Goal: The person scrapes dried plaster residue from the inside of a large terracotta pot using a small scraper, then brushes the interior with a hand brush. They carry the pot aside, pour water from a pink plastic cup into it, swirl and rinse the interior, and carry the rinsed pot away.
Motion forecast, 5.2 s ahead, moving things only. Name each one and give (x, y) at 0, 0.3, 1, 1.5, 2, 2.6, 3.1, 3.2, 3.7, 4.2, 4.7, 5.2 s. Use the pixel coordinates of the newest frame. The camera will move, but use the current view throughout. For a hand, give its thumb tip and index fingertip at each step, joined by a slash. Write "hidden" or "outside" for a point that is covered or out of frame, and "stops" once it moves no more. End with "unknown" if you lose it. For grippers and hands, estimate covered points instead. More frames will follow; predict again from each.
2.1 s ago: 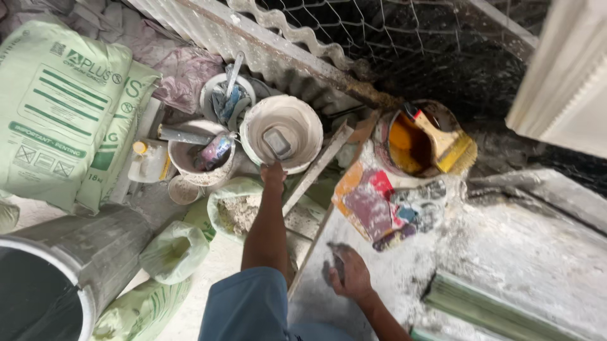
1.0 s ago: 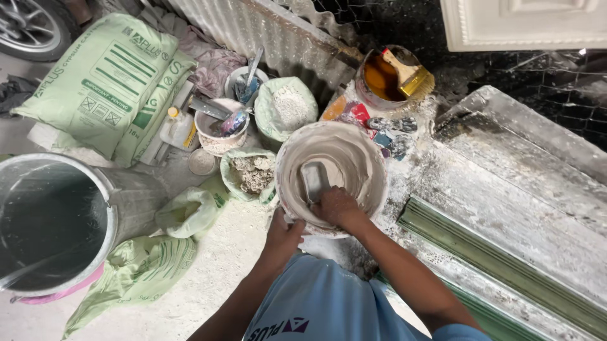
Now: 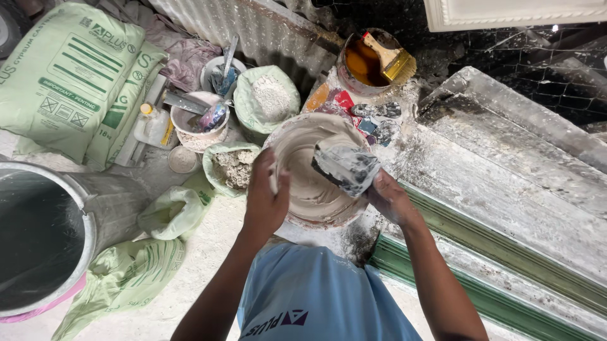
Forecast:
large terracotta-coloured pot: (318, 170) (318, 170) (319, 182) (314, 192) (311, 193) (312, 198) stops
metal scoop: (345, 169) (335, 177) (381, 175) (373, 166) stops
left hand: (287, 171)/(269, 148) (323, 169)/(318, 153) (289, 146)/(292, 129) (268, 143)/(274, 147) (293, 154)/(293, 141) (291, 163)/(291, 146) (291, 166)/(290, 147) (290, 167)/(289, 147) (286, 166)/(284, 148) (285, 167)/(281, 151) (288, 172)/(282, 160) (283, 170)/(278, 152)
right hand: (379, 174)/(358, 163) (353, 188)/(346, 178) (368, 194)/(381, 189) (377, 186)/(378, 170) (365, 172)/(359, 163) (367, 167)/(357, 159) (366, 165)/(358, 157) (366, 165)/(358, 157) (367, 164)/(361, 157) (366, 164)/(359, 156) stops

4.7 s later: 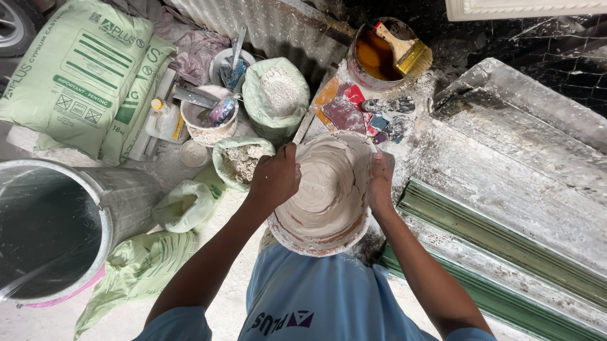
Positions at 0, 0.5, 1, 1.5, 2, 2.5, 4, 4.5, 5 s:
large terracotta-coloured pot: (320, 194) (320, 195) (321, 194) (319, 189) (312, 181) (317, 183) stops
curved slab of dried plaster: hidden hidden hidden hidden hidden (318, 169) (322, 163) (328, 158) (330, 163)
left hand: (297, 167)/(291, 155) (293, 165)/(288, 146) (294, 171)/(294, 150) (296, 165)/(293, 135) (303, 162)/(306, 145) (316, 189)/(326, 181) (304, 165)/(296, 151) (309, 167)/(302, 154) (313, 179)/(313, 155)
right hand: (379, 156)/(367, 151) (378, 155)/(368, 151) (377, 152)/(367, 146) (372, 150)/(360, 147) (364, 144)/(354, 146) (376, 151)/(378, 136) (345, 161)/(349, 150) (316, 174)/(320, 160) (319, 172)/(319, 165)

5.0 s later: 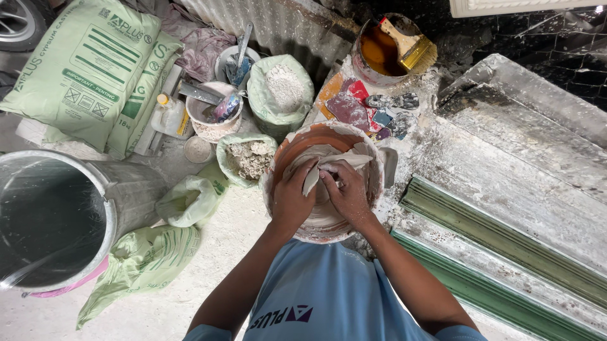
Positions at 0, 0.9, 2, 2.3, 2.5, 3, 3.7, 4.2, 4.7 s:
curved slab of dried plaster: (332, 165) (320, 173) (320, 167) (300, 151) (320, 151) (349, 166) (230, 170) (267, 166) (272, 170)
left hand: (315, 180)/(316, 157) (311, 174)/(307, 161) (298, 165)/(295, 153) (276, 151)/(277, 138) (292, 163)/(294, 138) (305, 169)/(321, 158) (223, 180)/(226, 173) (265, 167)/(265, 161) (273, 172)/(262, 161)
right hand: (321, 173)/(321, 167) (323, 134)/(325, 122) (354, 130)/(353, 135) (359, 141)/(349, 126) (350, 149)/(348, 138) (381, 168)/(384, 160) (295, 245)/(291, 240) (275, 259)/(272, 259) (269, 270)/(266, 268)

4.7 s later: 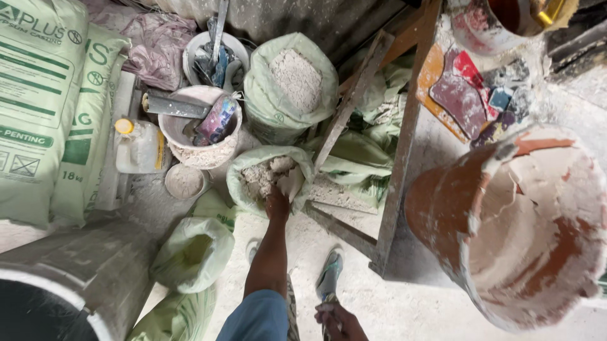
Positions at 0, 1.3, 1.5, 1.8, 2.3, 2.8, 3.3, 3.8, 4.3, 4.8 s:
large terracotta-coloured pot: (512, 225) (480, 199) (476, 194) (471, 189) (476, 188) (481, 199) (500, 207) (497, 214) (475, 209) (490, 226)
left hand: (291, 184)/(272, 174) (405, 167)/(397, 130) (398, 158)/(390, 127) (387, 148)/(378, 124) (403, 107)/(370, 83) (384, 137)/(381, 110) (440, 152)/(435, 118) (388, 135)/(386, 117) (440, 118)/(419, 113) (420, 150)/(417, 128)
right hand: (325, 309)/(318, 307) (444, 168)/(450, 147) (443, 160)/(445, 136) (451, 157)/(450, 133) (461, 162)/(461, 130) (480, 156)/(473, 122) (490, 153)/(489, 120) (485, 158)/(474, 139) (465, 174)/(471, 138) (482, 159)/(478, 138)

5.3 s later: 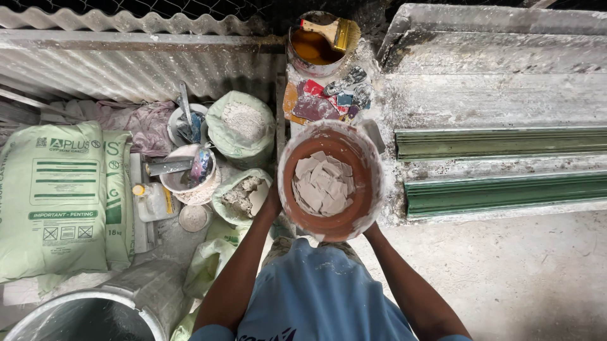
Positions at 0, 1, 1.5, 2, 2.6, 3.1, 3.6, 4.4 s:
large terracotta-coloured pot: (330, 181) (323, 161) (329, 160) (242, 232) (241, 212) (235, 202) (222, 183) (242, 167)
left hand: (287, 168)/(292, 160) (275, 175)/(288, 163) (258, 172)/(269, 158) (201, 258)/(211, 236) (218, 210)/(217, 209) (208, 203)/(203, 197) (189, 199)/(161, 171) (146, 199)/(178, 181)
right hand: (356, 187)/(343, 184) (363, 155)/(351, 155) (358, 164)/(347, 158) (296, 211)/(286, 185) (261, 194)/(242, 197) (262, 191)/(249, 201) (282, 161)/(264, 158) (315, 153)/(297, 135)

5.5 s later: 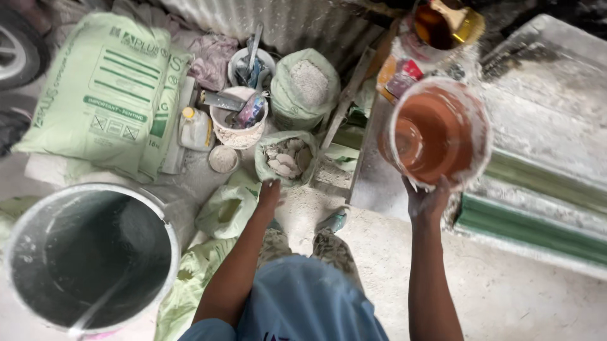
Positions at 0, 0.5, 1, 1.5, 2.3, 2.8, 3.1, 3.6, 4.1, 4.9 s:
large terracotta-coloured pot: (436, 134) (425, 154) (425, 154) (425, 154) (425, 154) (381, 148) (370, 157) (377, 166) (379, 175) (379, 175)
metal scoop: (448, 138) (448, 138) (448, 138) (448, 138) (448, 138) (448, 138) (438, 137) (485, 91) (461, 76) (470, 76)
small green sack of plaster scraps: (286, 158) (286, 158) (285, 165) (289, 161) (284, 143) stops
left hand: (282, 174)/(278, 174) (274, 176)/(271, 178) (270, 181)/(265, 181) (279, 137)/(269, 133) (332, 129)/(328, 119) (352, 121)/(349, 111) (336, 134)/(324, 127) (358, 97)/(344, 98) (407, 92)/(391, 86) (402, 125)/(397, 121)
right hand: (444, 176)/(446, 167) (303, 184)/(304, 177) (310, 173)/(318, 174) (315, 153)/(316, 156) (450, 196)/(442, 191) (428, 180)/(423, 169) (413, 156)/(423, 136) (460, 108)/(466, 114) (439, 102)/(449, 94) (454, 102)/(458, 97)

